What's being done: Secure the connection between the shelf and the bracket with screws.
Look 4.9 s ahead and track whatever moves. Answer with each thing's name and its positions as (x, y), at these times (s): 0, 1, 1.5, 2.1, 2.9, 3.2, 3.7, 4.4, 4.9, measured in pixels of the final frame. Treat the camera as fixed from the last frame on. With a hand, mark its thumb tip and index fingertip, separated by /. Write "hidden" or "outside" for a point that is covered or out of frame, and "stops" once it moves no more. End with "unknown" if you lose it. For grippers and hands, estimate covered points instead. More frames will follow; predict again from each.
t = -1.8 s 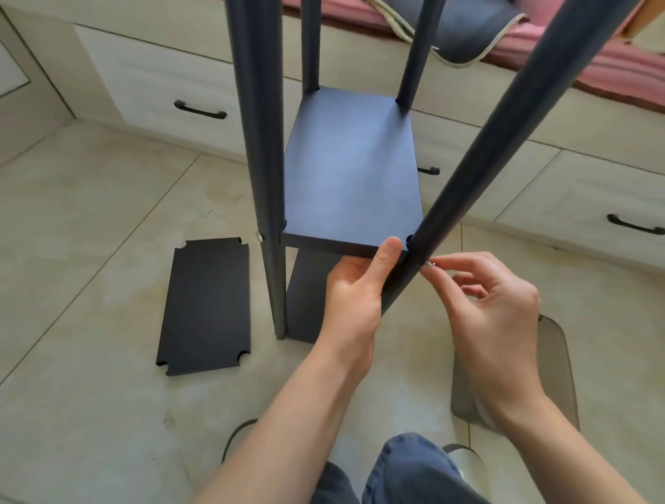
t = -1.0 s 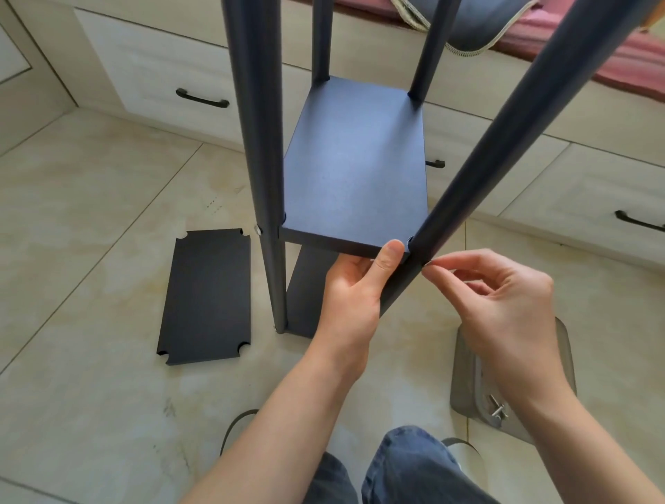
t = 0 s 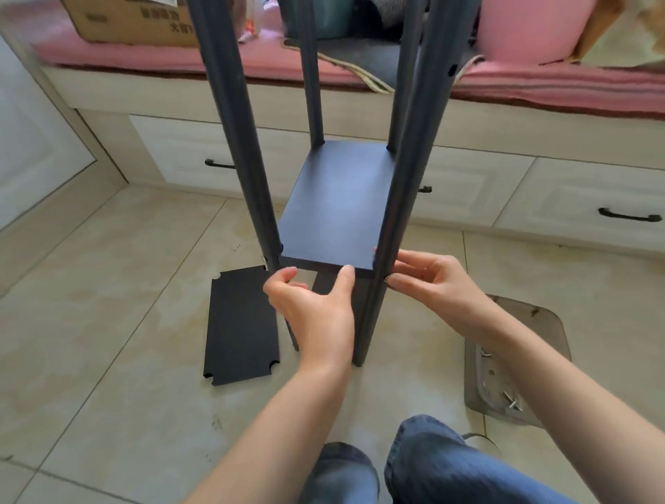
dark metal shelf rack: (338, 206) (343, 200) (348, 207) (357, 217) (384, 219) (378, 217) (350, 215) (266, 198) (233, 217)
small silver nut: hidden hidden hidden hidden hidden hidden hidden (327, 263) (277, 263)
left hand: (347, 261)/(301, 262) (395, 274)/(375, 251) (408, 285)/(395, 253) (405, 287)/(396, 257) (419, 292)/(420, 263) (414, 288)/(418, 257) (394, 277)/(400, 249) (300, 258)/(295, 224) (239, 271)/(234, 241)
right hand: (390, 279)/(377, 251) (365, 301)/(374, 252) (371, 309)/(377, 253) (440, 332)/(431, 315) (482, 385)/(485, 374) (482, 377)/(489, 376) (481, 324)/(496, 347) (324, 268)/(327, 261) (277, 266)/(277, 260)

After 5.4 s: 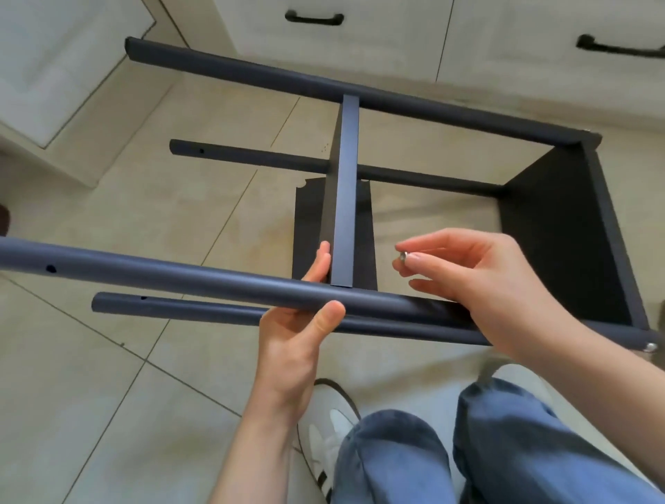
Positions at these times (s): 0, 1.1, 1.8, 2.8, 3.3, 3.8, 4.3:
dark metal shelf rack: (343, 197) (327, 246) stops
small silver nut: (402, 255) (338, 314) hidden hidden hidden hidden hidden
left hand: (343, 304)/(333, 254) (337, 344)/(326, 304) (332, 358)/(320, 314) (332, 355)/(324, 320) stops
right hand: (407, 260)/(397, 247) (339, 316)/(332, 318) (331, 333)/(327, 335) (328, 337)/(333, 341) stops

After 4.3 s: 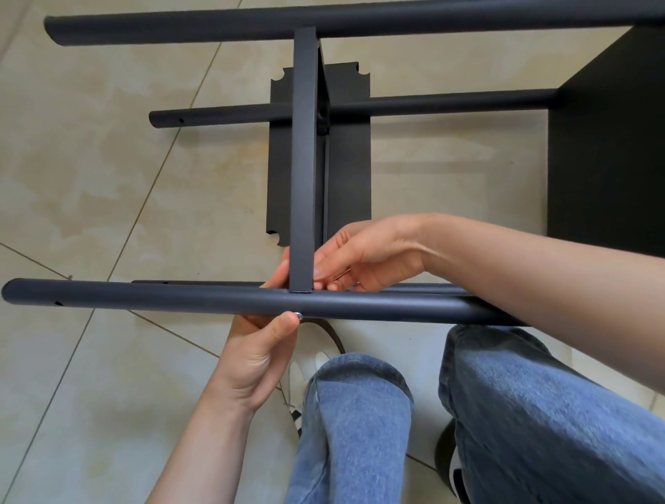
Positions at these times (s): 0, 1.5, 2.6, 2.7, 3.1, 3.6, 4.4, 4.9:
left hand: (313, 311)/(306, 258) (306, 305)/(293, 262) (310, 309)/(284, 255) (309, 310)/(285, 257) (308, 304)/(293, 265) (307, 295)/(299, 256) stops
right hand: (310, 278)/(314, 286) (298, 284)/(315, 297) (308, 278)/(311, 289) (302, 276)/(314, 292) (311, 281)/(311, 291) (305, 275)/(302, 296) (309, 276)/(311, 294) (306, 277)/(318, 294)

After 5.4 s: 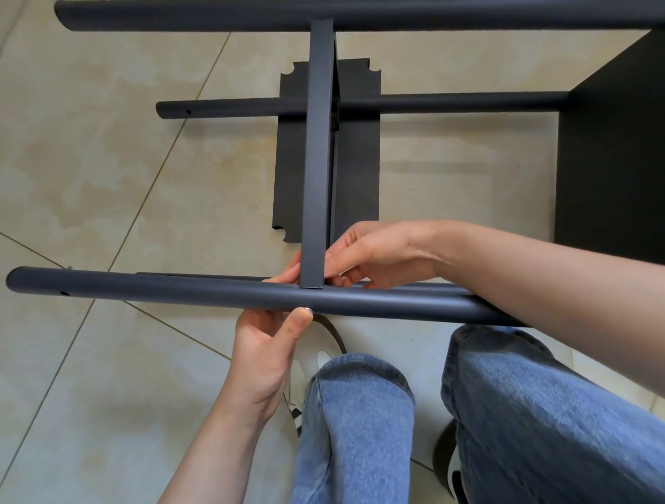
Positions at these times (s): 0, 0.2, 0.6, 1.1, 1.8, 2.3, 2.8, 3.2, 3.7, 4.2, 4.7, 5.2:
dark metal shelf rack: (318, 160) (319, 160) (319, 161) (319, 161) (318, 161) (318, 162) (316, 140) outside hidden hidden hidden hidden
silver screw: (310, 311) (310, 310) (311, 311) (311, 310) (310, 310) (309, 311) (306, 298) (272, 268) hidden hidden hidden hidden
left hand: (315, 299)/(306, 261) (316, 299)/(304, 261) (318, 299)/(306, 261) (314, 300)/(303, 262) (313, 296)/(306, 255) (312, 294)/(298, 258) (291, 271)/(289, 239) (274, 217)/(237, 159) unknown
right hand: (316, 278)/(324, 290) (316, 279)/(327, 288) (317, 280)/(311, 286) (318, 281)/(336, 285) (319, 277)/(331, 289) (316, 200)/(321, 204) (276, 186)/(312, 171) (246, 50)/(291, 56) unknown

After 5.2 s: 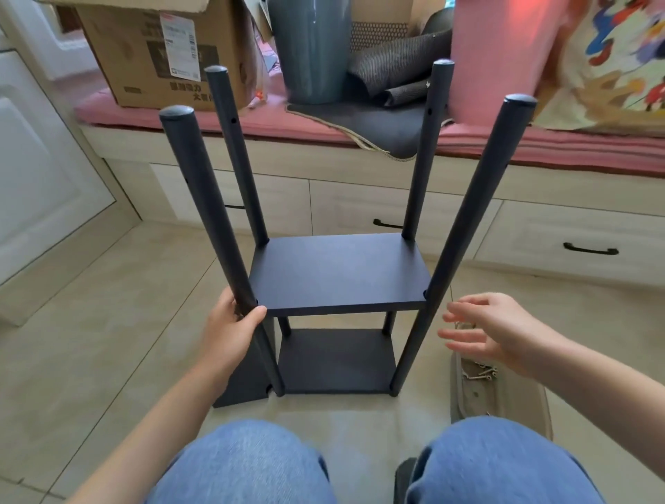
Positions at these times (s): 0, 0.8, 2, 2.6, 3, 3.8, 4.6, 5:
dark metal shelf rack: (338, 272) (337, 264) (360, 257) (362, 258) (360, 258) (358, 253) (365, 246) (368, 246)
left hand: (265, 305)/(264, 285) (275, 276)/(250, 270) (354, 271)/(327, 269) (402, 300)/(402, 303) (404, 300)/(394, 297) (392, 306)/(409, 278) (418, 323)/(429, 272) (441, 311)/(435, 267)
right hand: (444, 308)/(446, 310) (420, 303)/(420, 276) (420, 307)/(415, 285) (438, 284)/(450, 263) (434, 276)/(442, 252) (431, 271)/(450, 253) (444, 262)/(454, 238) (489, 297)/(488, 291)

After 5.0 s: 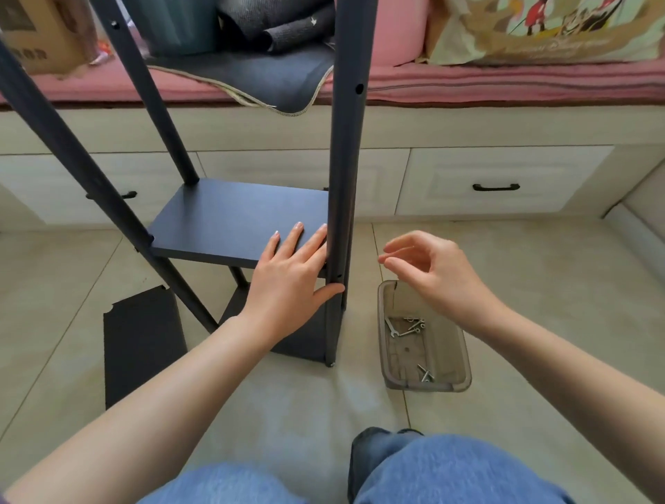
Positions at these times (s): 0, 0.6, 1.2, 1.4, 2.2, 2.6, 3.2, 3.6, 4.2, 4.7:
dark metal shelf rack: (244, 223) (263, 220) stops
silver screw: hidden hidden hidden hidden (371, 261) (384, 254) (361, 246) (361, 246) (367, 267) (366, 267)
left hand: (341, 283)/(331, 234) (350, 265)/(335, 229) (352, 263)/(337, 228) (353, 264)/(338, 228) (320, 247)/(320, 272) (329, 255)/(324, 260) (328, 248)/(328, 247) (331, 246)/(331, 243) (330, 245)/(330, 249) (329, 249)/(328, 249)
right hand: (383, 260)/(382, 253) (415, 335)/(412, 334) (413, 332)/(407, 322) (394, 314)/(398, 316) (375, 267)/(379, 263) (383, 261)/(388, 265) (360, 250)/(368, 255) (357, 252)/(365, 256) (377, 276)/(376, 271) (368, 279)/(373, 272)

